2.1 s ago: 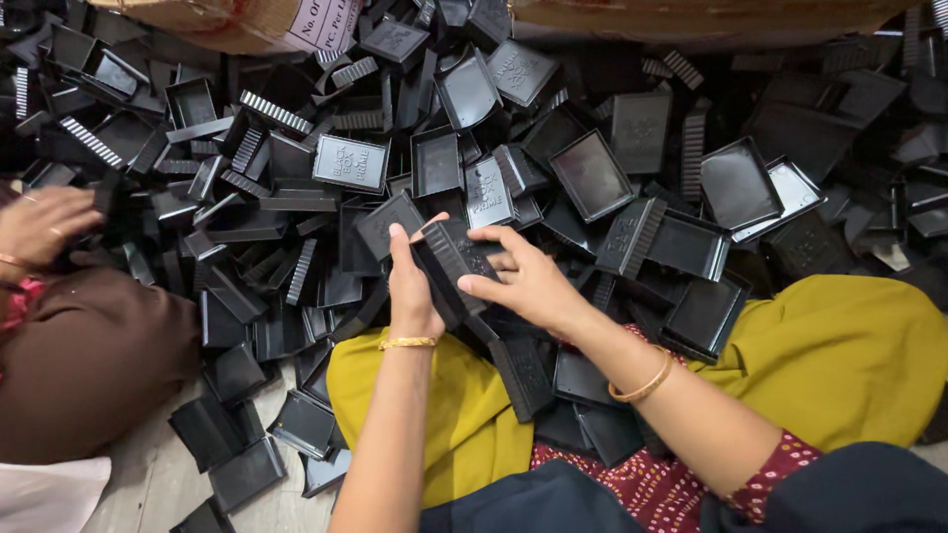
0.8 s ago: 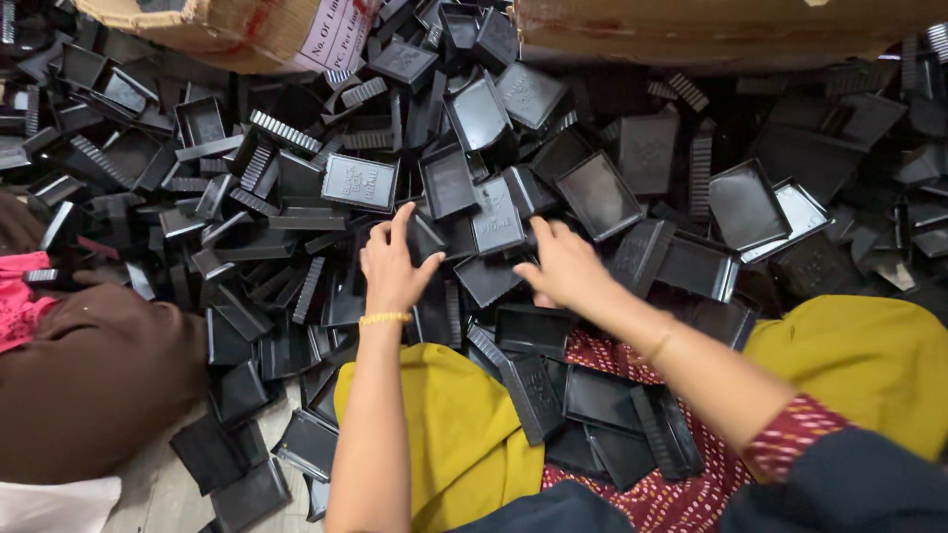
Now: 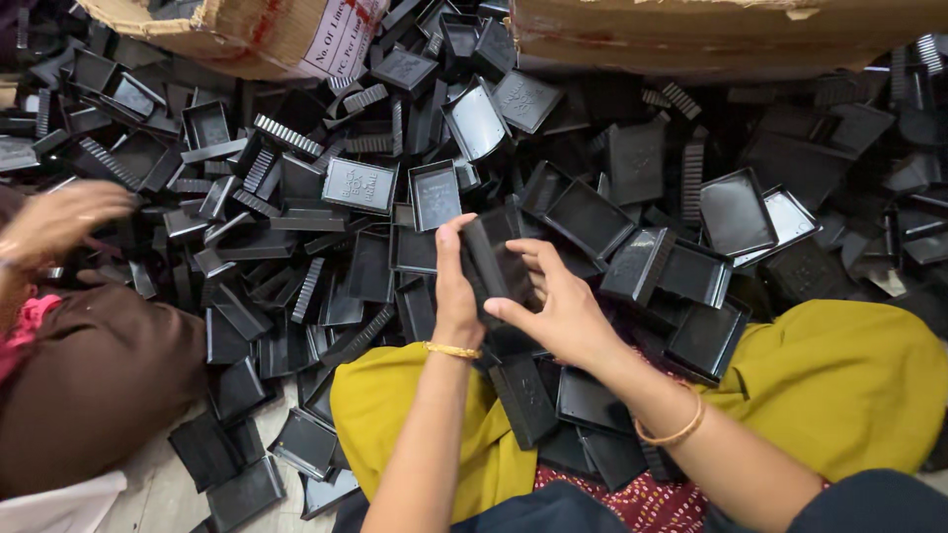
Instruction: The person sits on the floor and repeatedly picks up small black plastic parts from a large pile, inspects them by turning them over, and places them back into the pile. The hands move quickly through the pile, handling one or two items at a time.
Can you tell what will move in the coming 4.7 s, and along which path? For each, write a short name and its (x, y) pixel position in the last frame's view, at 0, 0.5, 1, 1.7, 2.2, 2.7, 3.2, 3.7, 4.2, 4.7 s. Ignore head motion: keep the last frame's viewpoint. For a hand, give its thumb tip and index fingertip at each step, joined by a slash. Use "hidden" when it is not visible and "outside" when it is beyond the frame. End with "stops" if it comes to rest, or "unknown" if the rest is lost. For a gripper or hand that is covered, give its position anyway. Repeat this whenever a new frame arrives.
black embossed plastic lid: (501, 264) (501, 273) (496, 285) hidden hidden hidden hidden hidden hidden hidden
black plastic tray: (436, 197) (436, 197) (436, 197) (428, 183) (378, 209) (522, 262) (542, 280) (531, 334) (544, 81) hidden
black embossed plastic lid: hidden hidden hidden hidden hidden (544, 275) (553, 280) (535, 335) (543, 84) hidden
left hand: (441, 233)/(472, 220) (438, 242)/(475, 229) (444, 238)/(446, 262) (407, 199)/(395, 163) (362, 234)/(347, 174) (503, 222)/(519, 211) (502, 235)/(538, 222) (496, 262)/(509, 284) (454, 228)/(443, 215) (420, 252)/(412, 223)
right hand: (491, 307)/(514, 243) (503, 321)/(507, 264) (515, 307)/(515, 276) (427, 109)/(425, 78) (526, 233)/(510, 195) (557, 276)/(567, 243) (560, 313)/(570, 260) (557, 330)/(528, 320) (578, 126)/(568, 115) (558, 240)/(559, 204)

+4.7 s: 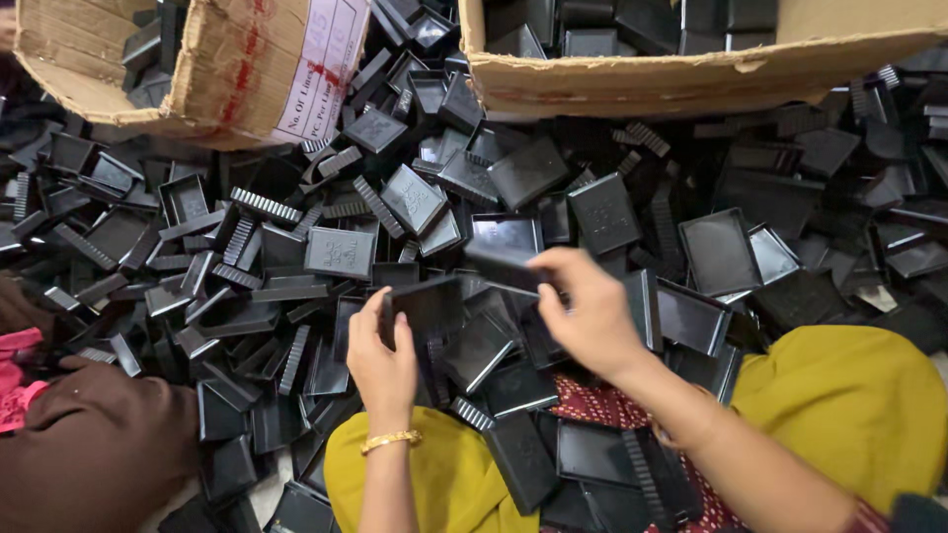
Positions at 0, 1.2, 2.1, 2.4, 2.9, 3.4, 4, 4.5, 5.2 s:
black plastic tray: (425, 308) (540, 369) (704, 77) hidden hidden hidden hidden hidden hidden
black embossed plastic lid: (507, 268) (558, 366) (704, 77) hidden hidden hidden hidden hidden hidden
black plastic tray: hidden hidden (491, 348) (475, 336) (600, 367) (605, 371) (678, 166) hidden hidden
black embossed plastic lid: (720, 253) (720, 253) (720, 253) (713, 256) (603, 358) (601, 358) (656, 152) hidden hidden
black plastic tray: hidden hidden hidden hidden hidden hidden hidden (553, 322) (620, 345)
black embossed plastic lid: hidden hidden hidden hidden hidden hidden hidden (736, 290) (649, 339)
left hand: (404, 322)/(392, 294) (482, 320)/(521, 307) (484, 328)/(472, 317) (464, 332)/(456, 303) (573, 325)/(592, 311) (573, 343)/(604, 326) (575, 299)/(568, 287) (536, 331)/(532, 278) (616, 344)/(605, 297)
right hand: (543, 297)/(539, 263) (559, 428)/(581, 341) (786, 147)/(739, 134) (732, 263)/(754, 250) (614, 411)/(629, 353) (604, 417)/(624, 348) (701, 223)/(688, 223) (771, 322)/(727, 252) (644, 391)/(668, 328)

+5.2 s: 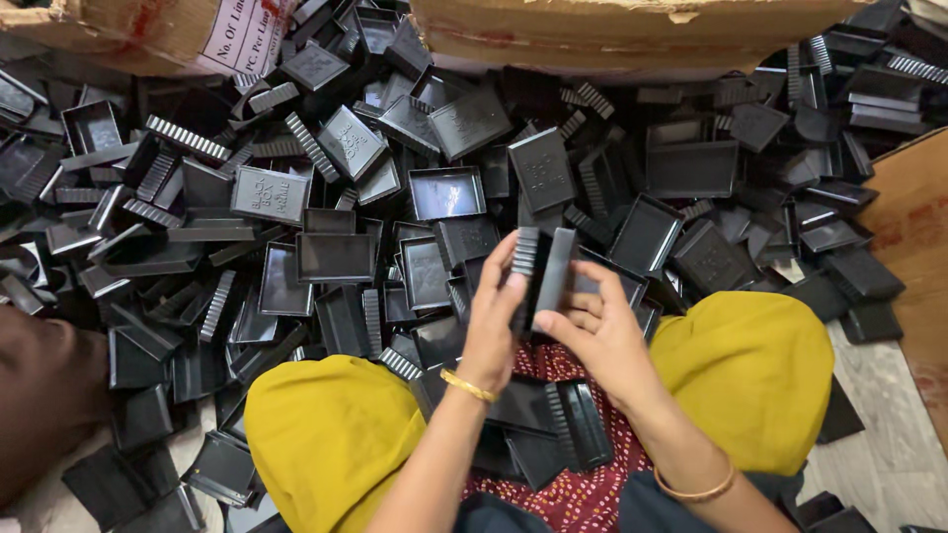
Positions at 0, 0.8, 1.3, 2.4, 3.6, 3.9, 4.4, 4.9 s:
black plastic tray: (524, 278) (512, 263) hidden hidden hidden hidden hidden hidden
black embossed plastic lid: (555, 277) (516, 263) hidden hidden hidden hidden hidden hidden
black plastic case: hidden hidden (528, 271) (537, 319) hidden hidden hidden hidden
black plastic tray: hidden hidden hidden hidden (402, 274) (420, 276) (376, 310) (431, 332)
black embossed plastic lid: hidden hidden hidden hidden hidden hidden (468, 345) (448, 326)
left hand: (518, 276)/(516, 234) (455, 243)/(466, 252) (543, 281)/(530, 242) (509, 249)/(489, 274) (383, 273)/(373, 217) (412, 267)/(400, 222) (310, 276)/(353, 258) (386, 286)/(431, 278)
right hand: (545, 323)/(574, 269) (542, 271)/(573, 258) (653, 307)/(655, 284) (557, 339)/(547, 311) (507, 232)/(510, 220) (521, 286)/(527, 278) (449, 382)/(478, 305) (450, 343)/(459, 294)

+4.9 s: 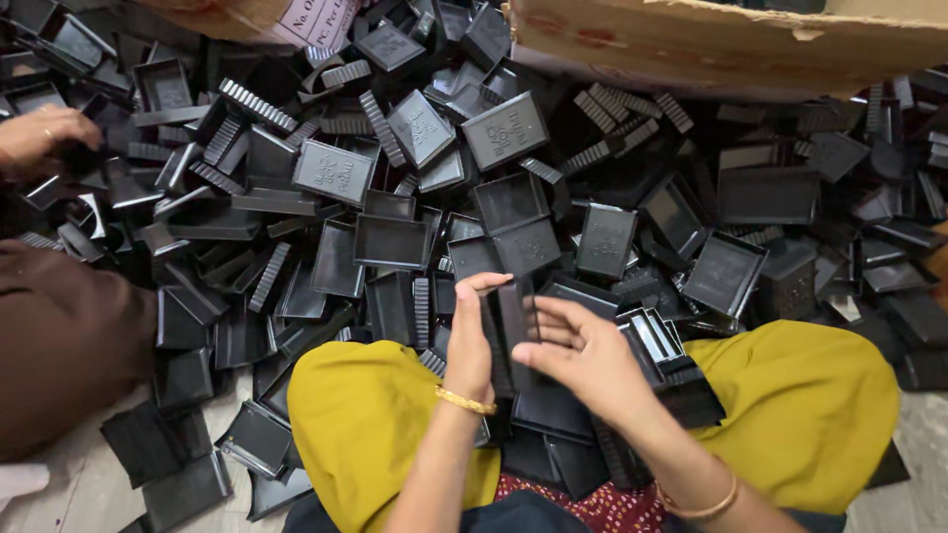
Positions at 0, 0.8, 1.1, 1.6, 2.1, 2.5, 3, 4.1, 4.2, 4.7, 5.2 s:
black plastic tray: (499, 338) (489, 353) (588, 43) hidden hidden hidden hidden hidden hidden hidden hidden
black embossed plastic lid: (518, 333) (492, 358) (588, 43) hidden hidden hidden hidden hidden hidden hidden hidden
black plastic tray: hidden hidden hidden (381, 240) (449, 295) (472, 307) (496, 342) hidden hidden hidden hidden
black embossed plastic lid: hidden hidden hidden (503, 190) (489, 299) (483, 303) (502, 339) hidden hidden hidden hidden
black plastic tray: hidden hidden hidden (340, 146) (340, 146) (340, 146) (340, 146) (349, 188) (373, 205) (487, 285) (490, 297)
black embossed plastic lid: hidden hidden hidden hidden hidden hidden hidden (512, 233) (528, 240) (501, 279) (498, 294)
left hand: (461, 286)/(502, 283) (435, 291)/(445, 318) (358, 236)/(353, 215) (370, 248)/(351, 217) (411, 258)/(448, 236) (440, 271)/(465, 243) (449, 264)/(466, 272) (326, 177)/(316, 151) (340, 190)/(331, 153) (441, 237)/(462, 230) (449, 254)/(478, 236)
right hand: (523, 351)/(530, 301) (507, 387)/(516, 361) (623, 112)/(609, 116) (522, 264)/(485, 206) (489, 311)/(498, 248) (477, 307)/(492, 258) (492, 300)/(480, 324) (510, 282)/(500, 244) (527, 269)/(536, 214) (492, 329)/(534, 247) (502, 339)/(508, 258)

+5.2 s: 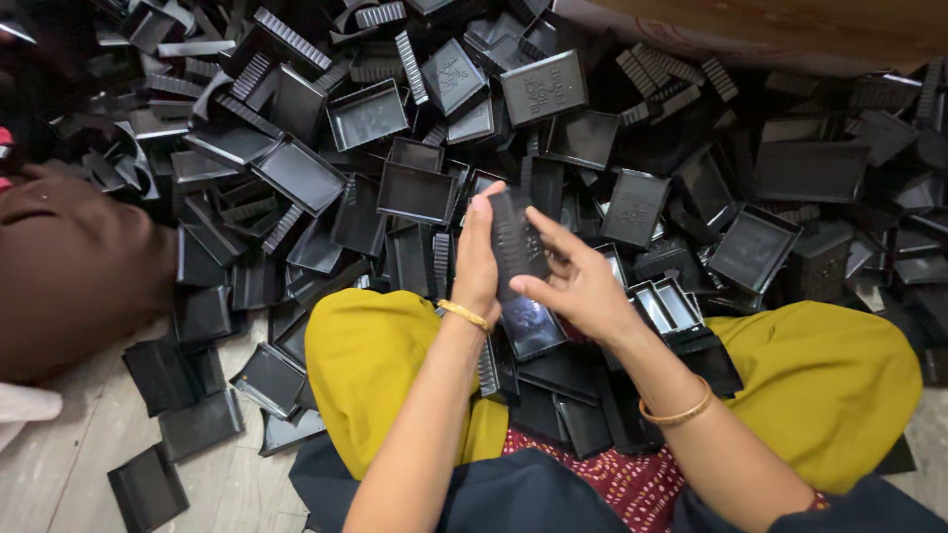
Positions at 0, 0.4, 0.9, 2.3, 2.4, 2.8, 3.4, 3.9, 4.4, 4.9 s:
black plastic tray: (511, 249) (525, 267) (619, 72) hidden hidden hidden hidden hidden hidden hidden
black embossed plastic lid: (520, 244) (530, 266) (616, 69) hidden hidden hidden hidden hidden hidden hidden
black plastic case: hidden hidden hidden (498, 209) (492, 218) (484, 239) hidden hidden hidden hidden
black plastic tray: hidden hidden hidden hidden hidden hidden (343, 167) (386, 176) (444, 174) (442, 211)
black embossed plastic lid: hidden hidden hidden hidden hidden hidden hidden (537, 91) (457, 170) (446, 208)
left hand: (475, 201)/(504, 187) (487, 200)/(513, 213) (358, 130)/(344, 137) (430, 177)/(474, 158) (437, 176)/(479, 160) (437, 171)/(450, 202) (321, 124)/(315, 105) (330, 136)/(364, 128) (412, 132)/(445, 118) (368, 152)/(406, 179)
right hand: (521, 287)/(533, 210) (544, 280)/(512, 259) (654, 100)/(638, 105) (501, 248)/(522, 194) (496, 255)/(514, 198) (503, 248)/(492, 247) outside (541, 140)/(552, 67) (465, 197)/(469, 147) (462, 238)/(482, 219)

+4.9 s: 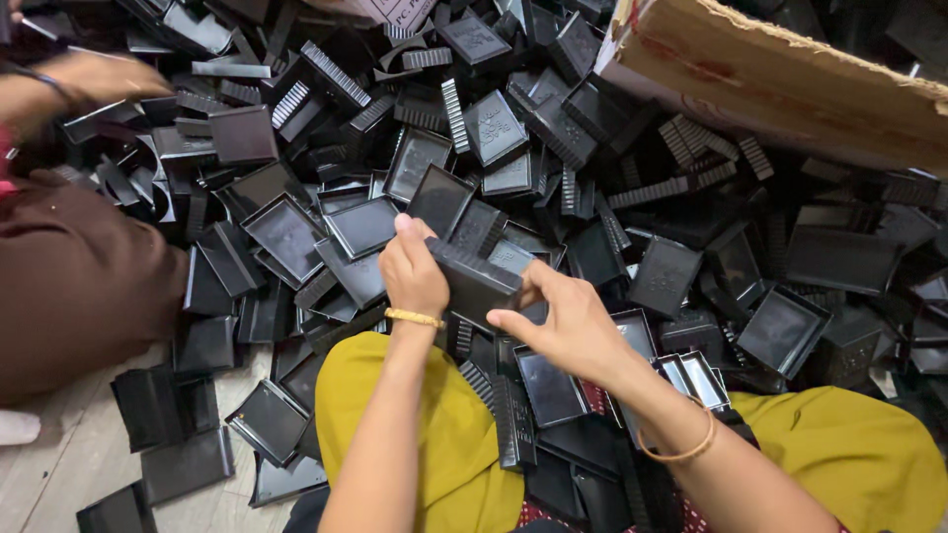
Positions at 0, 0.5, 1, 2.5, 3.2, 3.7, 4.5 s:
black plastic tray: (364, 227) (360, 219) (460, 268) (842, 58) hidden hidden hidden
black embossed plastic lid: hidden hidden (510, 246) (847, 55) hidden hidden hidden
black plastic tray: hidden hidden hidden hidden (460, 301) (477, 282) (701, 74)
black embossed plastic lid: hidden hidden hidden hidden (544, 239) (487, 277) (701, 74)
left hand: (403, 217)/(436, 242) (391, 249)/(386, 184) (407, 225)/(445, 218) (402, 262)/(370, 209) (404, 256)/(443, 247) (425, 244)/(463, 221) (262, 222)/(260, 222)
right hand: (496, 318)/(516, 297) (558, 203)/(578, 190) (518, 282)/(532, 233) (889, 123)/(799, 101) (548, 263)/(578, 244) (495, 322)/(508, 282) (762, 118)/(725, 105)

